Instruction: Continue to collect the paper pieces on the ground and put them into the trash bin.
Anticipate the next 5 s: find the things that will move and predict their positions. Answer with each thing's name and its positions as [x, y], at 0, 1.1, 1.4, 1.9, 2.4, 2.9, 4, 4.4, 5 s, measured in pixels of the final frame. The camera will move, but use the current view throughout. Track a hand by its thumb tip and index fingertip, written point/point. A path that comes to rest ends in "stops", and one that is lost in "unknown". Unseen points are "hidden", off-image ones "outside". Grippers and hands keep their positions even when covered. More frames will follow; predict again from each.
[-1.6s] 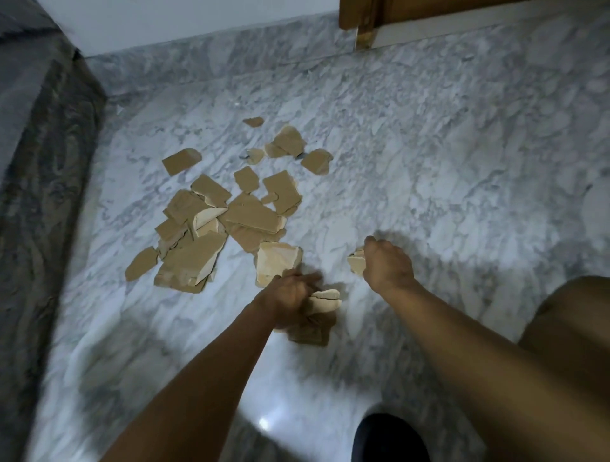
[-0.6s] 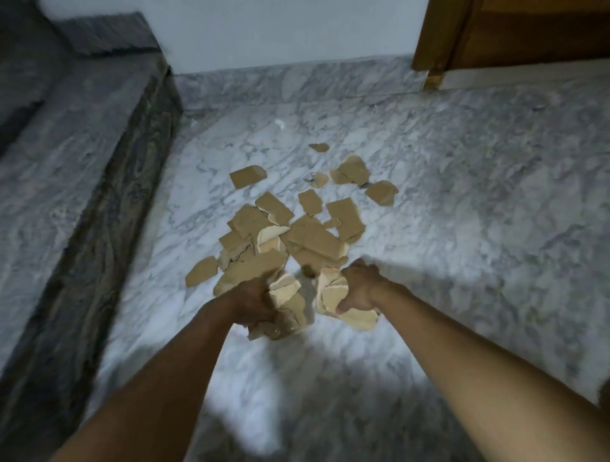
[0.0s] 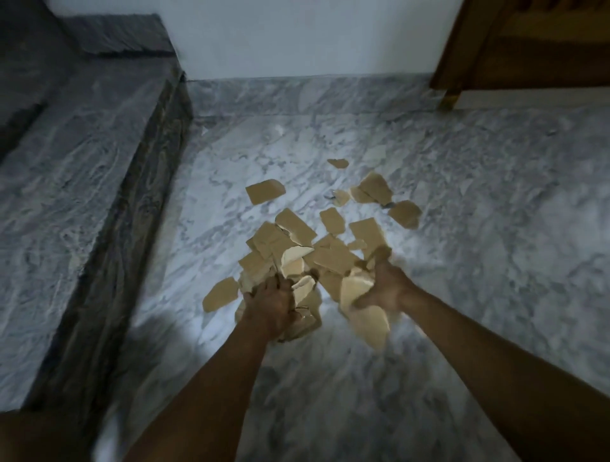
bunch of torn brown cardboard pieces: [305, 303] [305, 310] [309, 311] [271, 301] [263, 304] [288, 336] [284, 316] [285, 315] [314, 257]
left hand: [297, 312]/[287, 279] [296, 328]/[296, 294] [297, 334]/[306, 285] [259, 322]/[250, 303] [252, 325]/[240, 306] [272, 357]/[272, 344] [271, 339]/[259, 303] [269, 343]/[254, 302] [288, 271]/[284, 264]
right hand: [352, 310]/[372, 259] [333, 286]/[344, 252] [333, 288]/[342, 250] [331, 295]/[344, 263] [326, 294]/[335, 258] [356, 302]/[368, 255] [337, 336]/[320, 288] [339, 335]/[330, 292] [329, 247]/[326, 244]

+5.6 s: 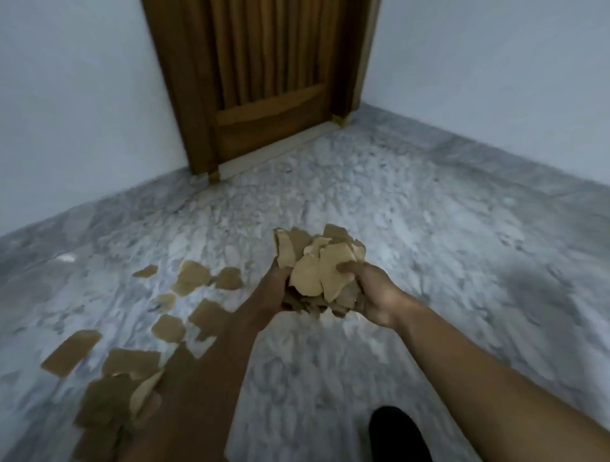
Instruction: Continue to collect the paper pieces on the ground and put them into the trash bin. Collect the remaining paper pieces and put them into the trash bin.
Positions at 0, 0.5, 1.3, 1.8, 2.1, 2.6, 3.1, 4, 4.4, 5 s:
bunch of torn brown cardboard pieces: [317, 271] outside outside hidden hidden hidden hidden hidden hidden hidden
bunch of torn brown cardboard pieces: [143, 367] [143, 367] [143, 367] [143, 367] [143, 367] [143, 367] [143, 367] [140, 399] [159, 393] [151, 391]
left hand: [292, 265]/[310, 273] outside outside [582, 189]/[571, 186] [289, 205]/[288, 203] [56, 311]/[64, 311] [31, 416]/[17, 421] [90, 461]/outside [121, 402]/[123, 409] [149, 379]/[134, 369]
right hand: [336, 267]/[332, 266] outside outside [595, 224]/[573, 218] [342, 237]/[336, 222] [118, 339]/[115, 314] [104, 390]/[89, 371] [158, 379]/[145, 363] [189, 376]/[177, 339] [195, 334]/[212, 295]

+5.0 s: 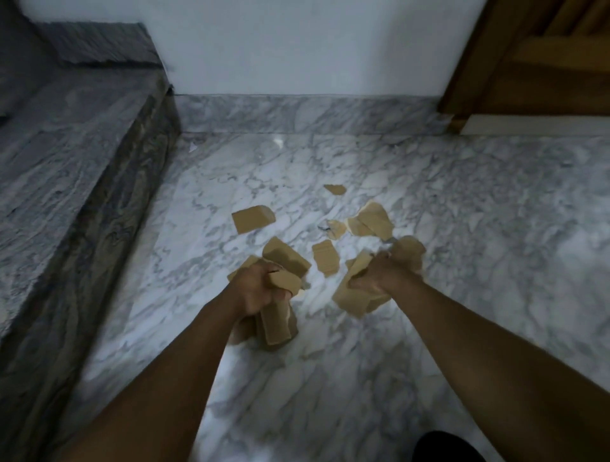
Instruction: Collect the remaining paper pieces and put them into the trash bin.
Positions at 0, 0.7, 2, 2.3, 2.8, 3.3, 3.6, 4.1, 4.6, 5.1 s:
bunch of torn brown cardboard pieces: [281, 300] [287, 298] [278, 296] [282, 294] [284, 306] [274, 296] [294, 286] [260, 312] [252, 285] [313, 271]
left hand: [287, 292]/[281, 272] [252, 282]/[242, 273] [254, 309]/[249, 280] [237, 314]/[228, 296] [248, 334]/[240, 303] [238, 321]/[232, 305] [276, 337]/[278, 299] [235, 344]/[231, 315] [219, 297]/[216, 276] [289, 280]/[290, 262]
right hand: [344, 283]/[380, 255] [305, 311]/[312, 277] [328, 293]/[320, 277] [309, 290]/[319, 262] [292, 314]/[291, 276] [312, 308]/[316, 277] [315, 283]/[326, 264] [262, 293]/[269, 258] [267, 292]/[260, 262] [330, 247]/[334, 244]

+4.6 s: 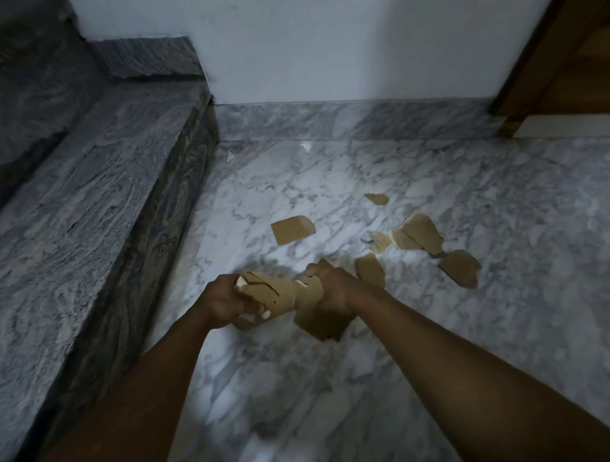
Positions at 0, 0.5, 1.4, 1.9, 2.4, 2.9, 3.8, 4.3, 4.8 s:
bunch of torn brown cardboard pieces: [291, 297] [358, 280] [326, 224] [315, 231] [318, 227] [356, 230] [431, 259] [395, 205] [396, 225]
left hand: [265, 315]/[260, 291] [336, 298]/[334, 277] [311, 238]/[303, 225] [304, 238]/[301, 224] [303, 241]/[296, 216] [343, 249]/[336, 240] [399, 260]/[400, 232] [375, 215]/[369, 204] [380, 230]/[383, 217]
right hand: [312, 310]/[304, 277] [377, 263]/[380, 258] [400, 232]/[403, 223] [360, 230]/[365, 225] [367, 267]/[372, 265] [413, 265]/[414, 246] [457, 256]/[472, 253] [472, 232]/[485, 222] [477, 245]/[478, 238]

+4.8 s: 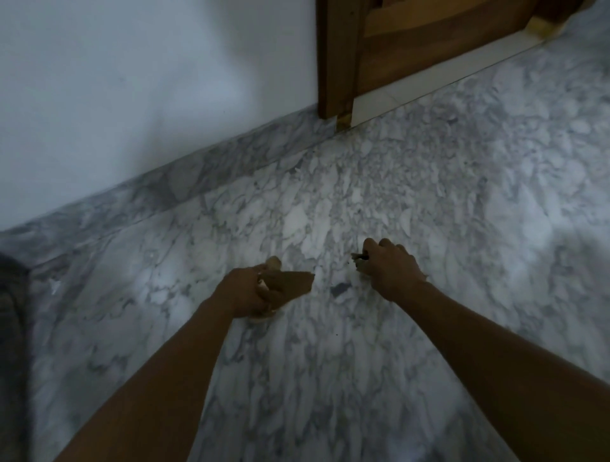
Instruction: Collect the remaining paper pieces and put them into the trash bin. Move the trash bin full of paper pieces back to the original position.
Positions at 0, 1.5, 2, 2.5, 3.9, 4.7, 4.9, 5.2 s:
bunch of torn brown cardboard pieces: [286, 286] [482, 201] hidden hidden hidden hidden hidden hidden
left hand: [273, 302]/[270, 279] [475, 192]/[487, 186] unknown
right hand: [366, 270]/[364, 259] [499, 186]/[493, 189] unknown

